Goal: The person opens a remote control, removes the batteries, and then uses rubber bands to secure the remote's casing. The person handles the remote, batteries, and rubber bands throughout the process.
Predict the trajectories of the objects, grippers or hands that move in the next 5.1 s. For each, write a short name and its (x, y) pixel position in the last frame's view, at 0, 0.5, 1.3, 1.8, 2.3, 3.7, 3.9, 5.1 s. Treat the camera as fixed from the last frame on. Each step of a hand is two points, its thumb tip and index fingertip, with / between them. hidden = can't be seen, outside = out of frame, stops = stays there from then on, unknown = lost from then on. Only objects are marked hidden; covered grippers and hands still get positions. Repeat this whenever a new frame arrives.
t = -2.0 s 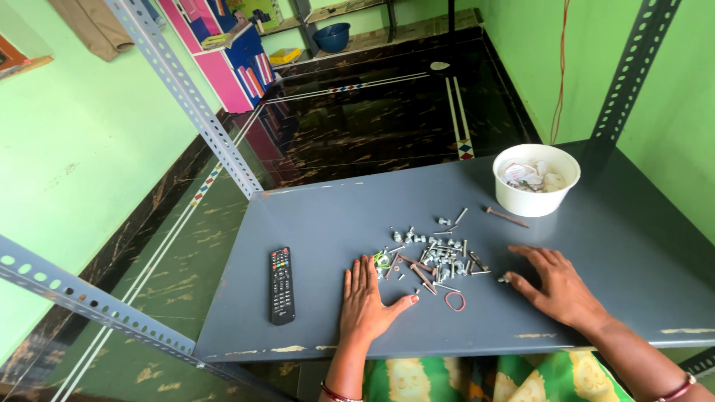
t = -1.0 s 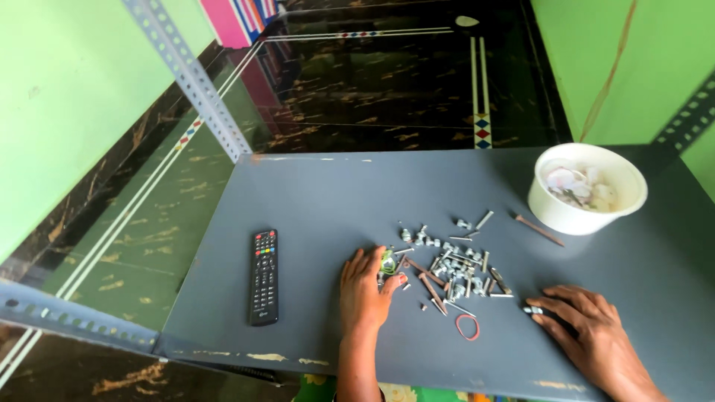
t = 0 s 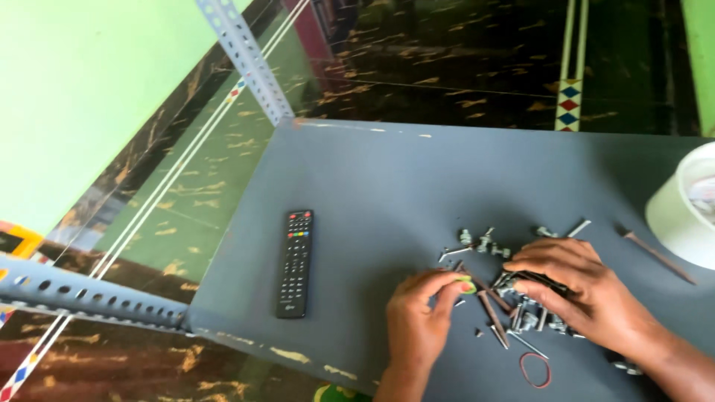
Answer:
bunch of green rubber bands: (465, 283) (493, 294) (482, 287) (485, 287) (450, 278) (430, 278) (426, 283) (434, 285)
green rubber band: hidden hidden hidden hidden (505, 274) (520, 261) (538, 250) (563, 260)
left hand: (459, 281)/(458, 274) (482, 294)/(483, 290) (473, 293)/(473, 280) (477, 296)/(480, 285) (445, 279)/(455, 273) (421, 268)/(437, 277) (411, 266)/(430, 280) (424, 271)/(436, 264)
right hand: (523, 294)/(514, 266) (492, 316)/(484, 280) (509, 291)/(500, 274) (509, 285)/(497, 282) (511, 278)/(502, 273) (516, 263)/(504, 254) (542, 257)/(517, 236) (556, 256)/(543, 249)

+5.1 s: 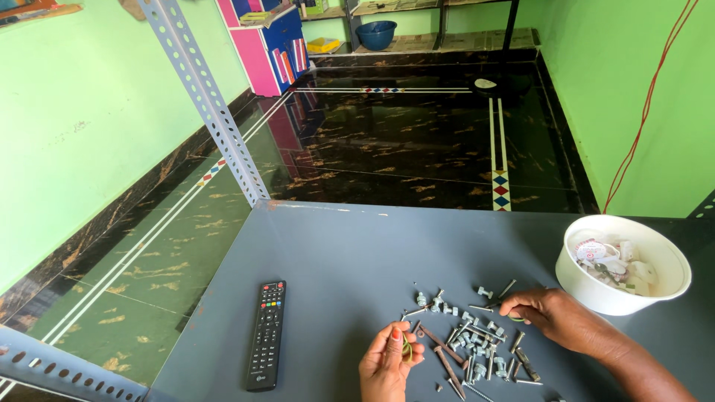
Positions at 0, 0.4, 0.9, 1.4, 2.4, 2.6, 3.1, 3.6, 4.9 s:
bunch of green rubber bands: (406, 347) (399, 355) (395, 356) (395, 347) (427, 366) (430, 367) (441, 370) (449, 372) (420, 360)
left hand: (396, 333)/(407, 326) (389, 333)/(400, 323) (385, 330)/(403, 330) (384, 329)/(398, 327) (412, 345)/(422, 340) (426, 353)/(439, 349) (426, 351)/(435, 342) (442, 358)/(445, 343) (405, 341)/(415, 323)
right hand: (510, 313)/(499, 308) (510, 315)/(500, 306) (507, 317)/(497, 311) (506, 316)/(498, 310) (464, 377)/(453, 352) (463, 400)/(439, 368) (459, 384)/(442, 358) (466, 363)/(462, 351) (504, 297)/(487, 307)

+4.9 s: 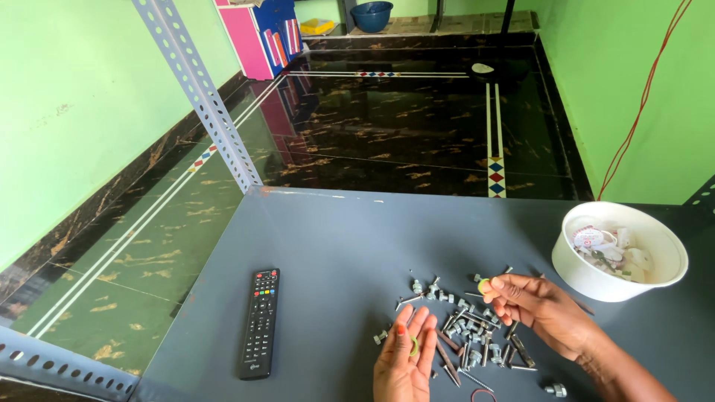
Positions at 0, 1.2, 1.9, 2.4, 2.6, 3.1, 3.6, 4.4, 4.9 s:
bunch of green rubber bands: (414, 347) hidden (418, 340) (427, 337) (431, 336) (441, 333) (449, 339) (457, 339) (455, 368)
green rubber band: (504, 309) (504, 309) (502, 314) (491, 310) (486, 308) hidden hidden hidden hidden
green rubber band: (485, 286) (551, 325) hidden hidden hidden (550, 326) stops
right hand: (500, 284)/(483, 294) (540, 313)/(553, 317) (500, 322)/(498, 304) (507, 320)/(506, 308) (500, 315)/(496, 304) (475, 340)/(461, 337) (463, 351)/(455, 337) (470, 341)/(463, 340) (474, 339)/(470, 340)

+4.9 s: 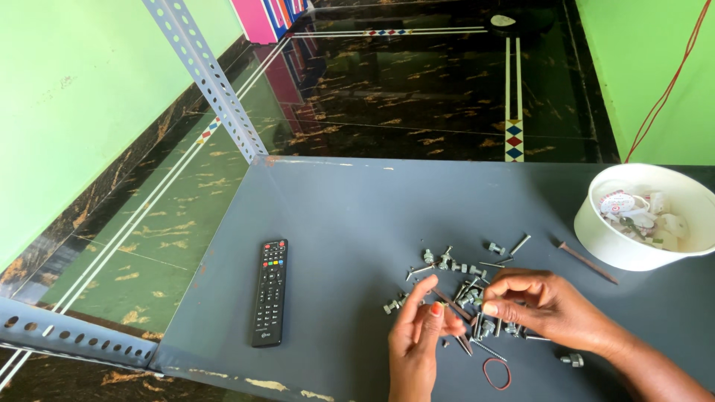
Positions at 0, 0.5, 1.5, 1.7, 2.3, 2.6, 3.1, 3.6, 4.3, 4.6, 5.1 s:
black remote control: (270, 291) (270, 291) (270, 291) (270, 291) (270, 291) (270, 291) (270, 291) (270, 291) (272, 282) (282, 276) (387, 268)
bunch of green rubber bands: (470, 339) (467, 369) (471, 320) (477, 321) (465, 319) (466, 319) (477, 327) (546, 233) (649, 216) (650, 226) (650, 226)
left hand: (430, 303)/(432, 278) (413, 327)/(411, 328) (440, 335)/(433, 293) (484, 342)/(468, 289) (459, 326)/(448, 289) (458, 328)/(451, 289) (460, 323)/(459, 292) (418, 305)/(406, 275) (295, 296)/(251, 280) (299, 288)/(269, 272) (371, 289)/(398, 270)
right hand: (491, 310)/(486, 310) (477, 371)/(470, 351) (488, 327)/(463, 314) (487, 325)/(458, 293) (478, 329)/(456, 297) (482, 340)/(455, 306) (482, 329)/(470, 326) (551, 246)/(544, 238) (637, 221)/(643, 212) (632, 200)/(634, 203) (506, 311)/(498, 300)

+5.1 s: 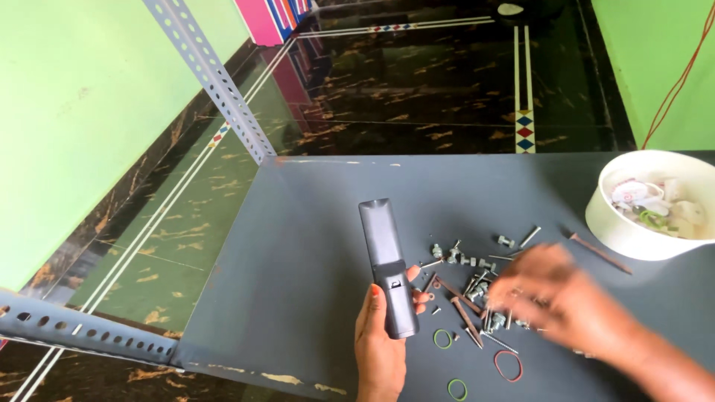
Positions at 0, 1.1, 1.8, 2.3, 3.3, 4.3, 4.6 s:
black remote control: (388, 268) (410, 280) (399, 288) (416, 299) (460, 238) (449, 237) (440, 250)
green rubber band: (457, 390) (460, 321) (490, 297) (470, 315) (461, 306) (458, 304) (451, 312)
left hand: (374, 289)/(400, 269) (459, 321)/(440, 281) (423, 302)/(434, 279) (437, 315)/(439, 277) (417, 295)/(430, 285) (438, 339)/(438, 345) (416, 309)/(419, 334)
right hand: (507, 307)/(499, 297) (477, 320)/(465, 323) (494, 318)/(474, 294) (462, 353)/(461, 292) (506, 304)/(469, 289) (510, 277)/(469, 288) (507, 288)/(466, 292)

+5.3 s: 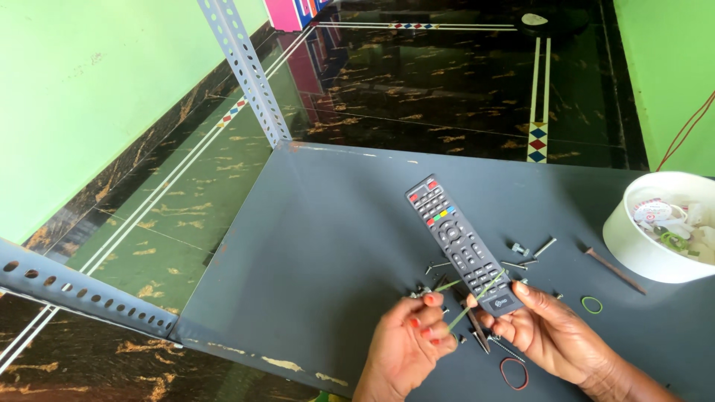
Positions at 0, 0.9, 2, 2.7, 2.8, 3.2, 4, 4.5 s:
black remote control: (464, 247) (452, 254) (447, 256) (445, 258) (457, 260) (470, 264) (461, 260) (446, 258)
green rubber band: (469, 299) (463, 297) (462, 305) (480, 306) (481, 304) (485, 306) (494, 295) (483, 284)
left hand: (420, 298)/(427, 303) (417, 296)/(418, 295) (450, 318)/(458, 300) (471, 308)/(472, 298) (477, 315)/(476, 301) (482, 317)/(483, 305) (480, 307)/(482, 293) (472, 305)/(469, 285)
right hand: (519, 282)/(478, 292) (511, 290)/(472, 293) (508, 295)/(476, 297) (538, 302)/(522, 283) (545, 294)/(529, 280) (530, 297)/(518, 285) (550, 261)/(554, 290) (522, 308)/(499, 247)

